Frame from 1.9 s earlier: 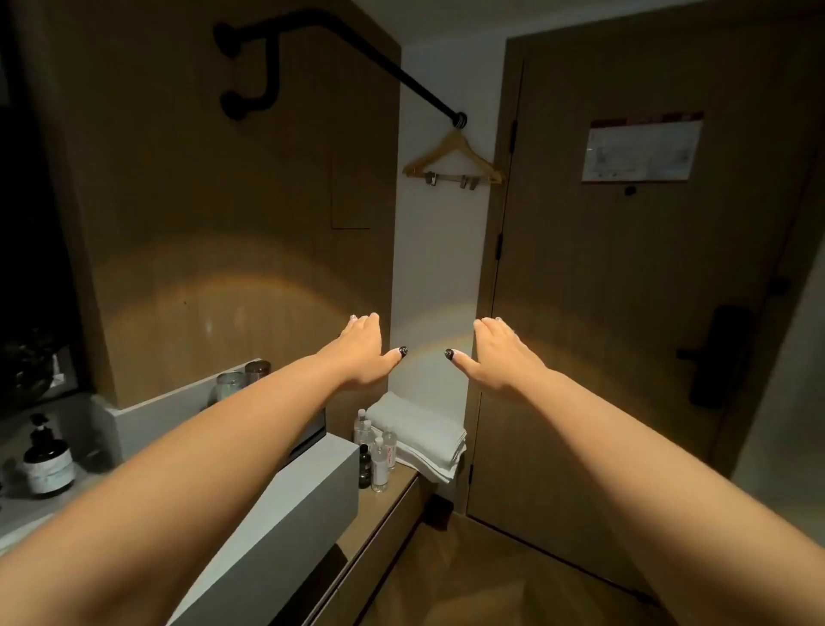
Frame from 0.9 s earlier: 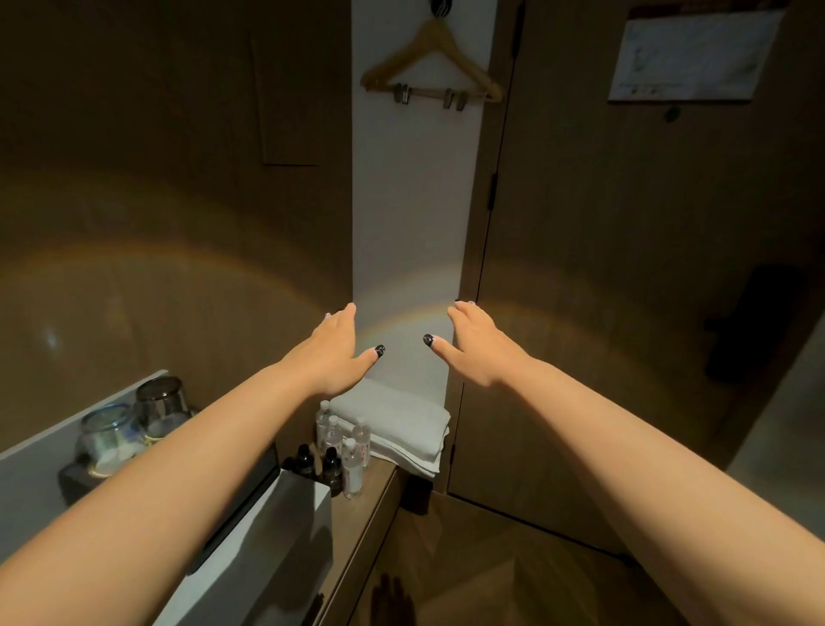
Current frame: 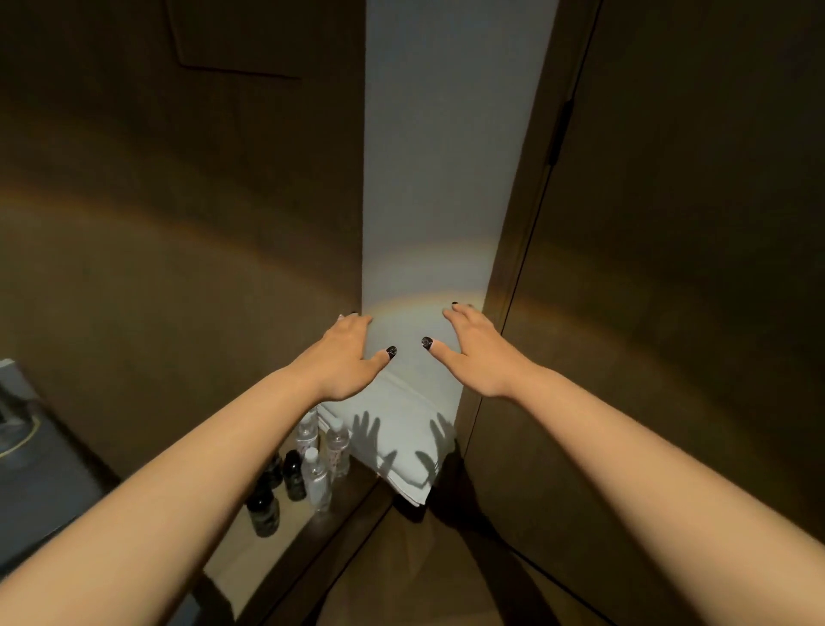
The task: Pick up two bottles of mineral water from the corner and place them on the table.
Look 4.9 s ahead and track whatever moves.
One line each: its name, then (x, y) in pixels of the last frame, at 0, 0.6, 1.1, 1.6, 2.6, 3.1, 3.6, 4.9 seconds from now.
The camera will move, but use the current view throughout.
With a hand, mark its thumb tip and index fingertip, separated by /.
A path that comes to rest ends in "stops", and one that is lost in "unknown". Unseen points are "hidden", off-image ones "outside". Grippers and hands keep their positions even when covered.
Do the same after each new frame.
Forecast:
clear water bottle with white and red label: (338, 449) (338, 449) (338, 449) (338, 449) (340, 398) (321, 409) (279, 465) (293, 402)
clear water bottle with white and red label: (316, 481) (316, 481) (316, 481) (316, 481) (316, 481) (316, 481) (316, 481) (336, 381)
left hand: (392, 347)/(367, 310) (334, 351)/(312, 343) (312, 398)/(307, 394) (317, 426)/(299, 413) (309, 399)/(308, 395) (305, 391)/(314, 399) (264, 434)/(279, 438) (279, 367)/(292, 374)
right hand: (426, 337)/(445, 304) (354, 352)/(364, 336) (341, 399)/(350, 383) (333, 421)/(339, 407) (339, 360)/(339, 362) (314, 349)/(315, 358) (317, 394)/(310, 398) (341, 344)/(339, 335)

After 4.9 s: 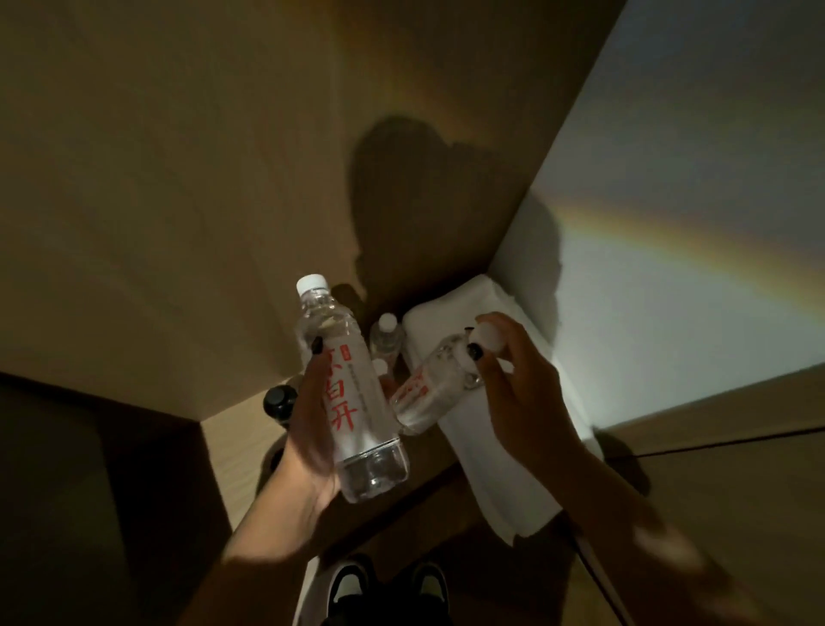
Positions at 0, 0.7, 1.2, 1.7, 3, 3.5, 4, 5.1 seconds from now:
clear water bottle with white and red label: (349, 398) (301, 347) hidden hidden hidden hidden hidden hidden
clear water bottle with white and red label: (438, 381) (538, 225) hidden hidden hidden hidden hidden hidden

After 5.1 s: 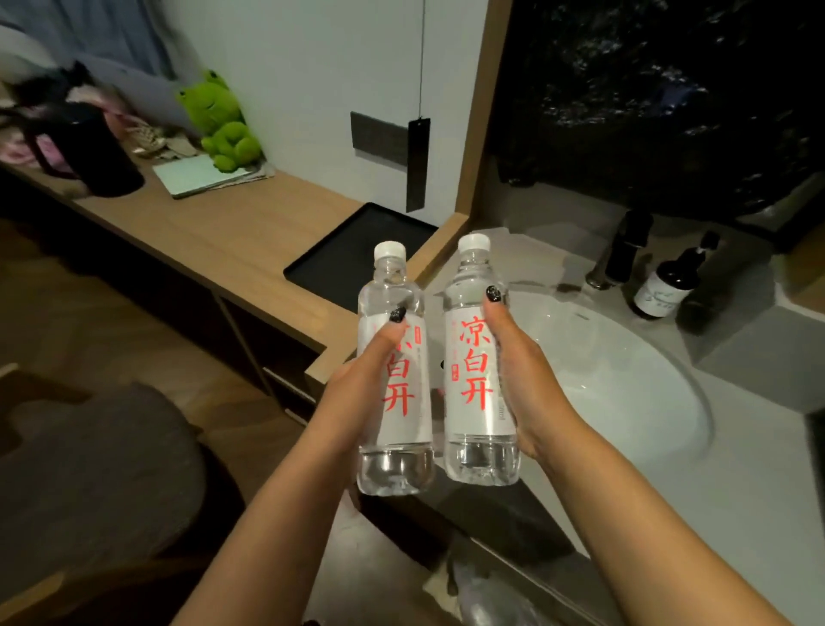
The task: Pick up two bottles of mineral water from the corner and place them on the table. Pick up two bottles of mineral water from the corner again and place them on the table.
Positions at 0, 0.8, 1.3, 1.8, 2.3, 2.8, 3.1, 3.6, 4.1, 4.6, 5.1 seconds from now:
clear water bottle with white and red label: (393, 378) (263, 213) (259, 175) (271, 149) (289, 167) (295, 170) (289, 164) (290, 170) (290, 170) (290, 170) hidden
clear water bottle with white and red label: (478, 369) (365, 279) (359, 236) (346, 215) (342, 206) (340, 209) (339, 209) (333, 206) stops
left hand: (400, 323)/(422, 352) (274, 177)/(300, 217) (273, 149)/(281, 184) (288, 150)/(279, 153) (295, 176)/(294, 170) (302, 179)/(299, 174) (299, 168)/(298, 153) (301, 105)/(308, 89) (336, 153)/(352, 134) (365, 208)/(389, 188) (423, 315)/(456, 291)
right hand: (477, 302)/(453, 322) (333, 195)/(326, 218) (325, 156)/(322, 175) (315, 149)/(319, 163) (301, 167)/(320, 165) (295, 171)/(320, 169) (305, 179)/(314, 169) (329, 139)/(358, 129) (354, 174)/(391, 166) (389, 235)/(430, 234) (449, 365)/(508, 379)

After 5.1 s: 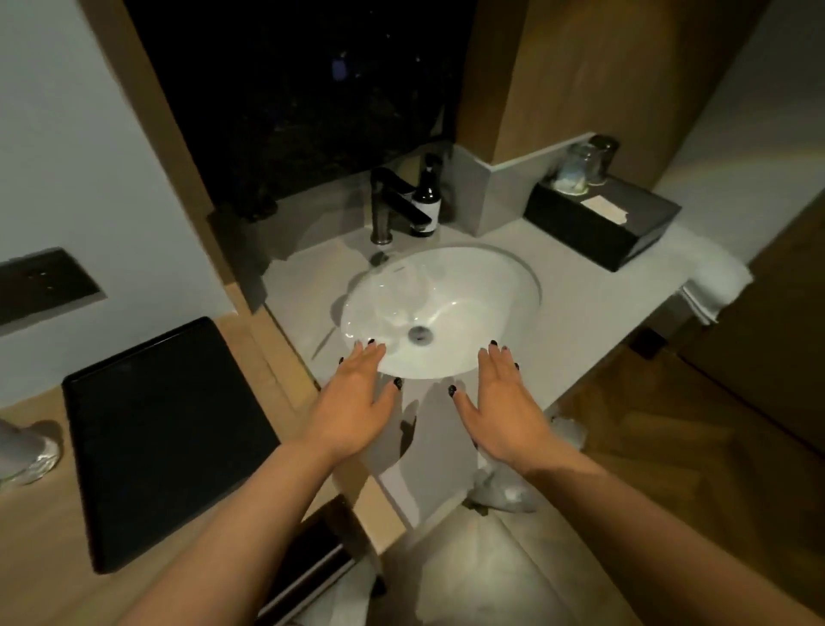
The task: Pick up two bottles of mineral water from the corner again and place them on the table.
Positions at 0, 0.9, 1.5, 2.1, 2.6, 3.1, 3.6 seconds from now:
left hand: (398, 375)/(385, 331) (710, 365)/(696, 327) (742, 297)/(736, 275) (772, 253)/(751, 238) (735, 208)/(714, 206) (681, 205)/(686, 203) (640, 235)/(632, 230)
right hand: (455, 379)/(485, 340) (768, 401)/(803, 379) (779, 323)/(807, 315) (814, 257)/(818, 249) (777, 208)/(778, 200) (710, 210)/(709, 205) (672, 238)/(667, 234)

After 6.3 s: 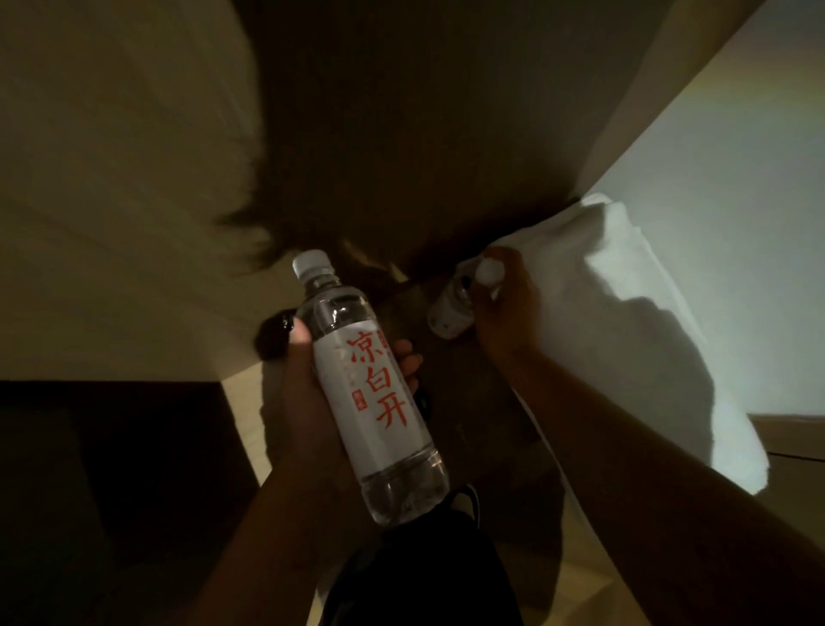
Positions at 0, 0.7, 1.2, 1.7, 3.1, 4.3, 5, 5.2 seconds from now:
clear water bottle with white and red label: (369, 394) (405, 452) hidden hidden hidden hidden hidden hidden

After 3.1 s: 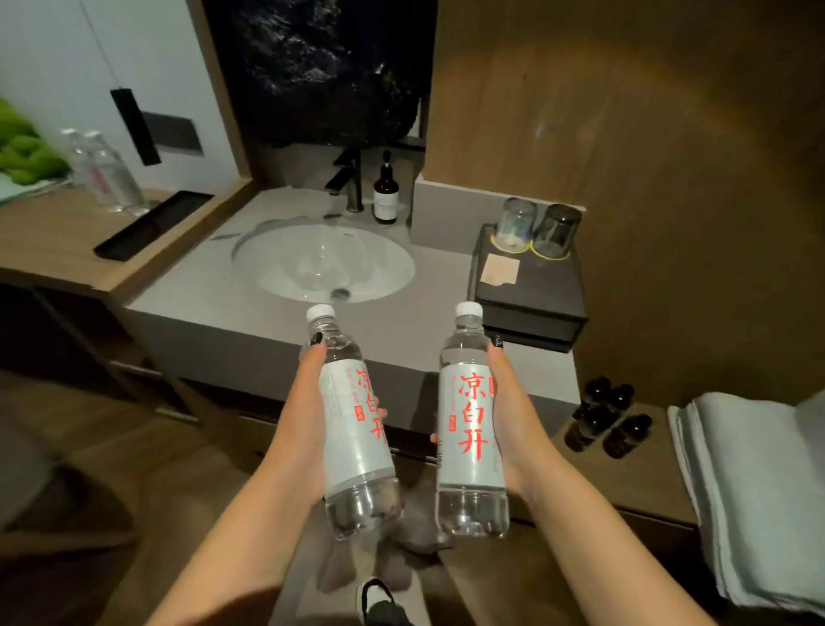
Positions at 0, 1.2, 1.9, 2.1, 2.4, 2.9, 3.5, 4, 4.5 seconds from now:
clear water bottle with white and red label: (349, 428) (82, 248) outside outside outside outside (17, 138) (47, 160) (43, 160)
clear water bottle with white and red label: (470, 426) (159, 244) (20, 225) (17, 199) (28, 163) (45, 148) (54, 148) (66, 162) (65, 163)
left hand: (332, 339)/(369, 374) (97, 210)/(128, 233) outside/(12, 231) outside/(15, 212) outside/(14, 175) outside/(22, 148) (47, 154)/(42, 146) (61, 177)/(65, 167) (58, 177)/(64, 166)
right hand: (482, 350)/(447, 392) (186, 209)/(174, 245) (47, 196)/(45, 232) (45, 177)/(40, 208) (55, 141)/(46, 173) (65, 131)/(71, 155) (58, 153)/(96, 160) (69, 176)/(98, 169) (64, 179)/(97, 170)

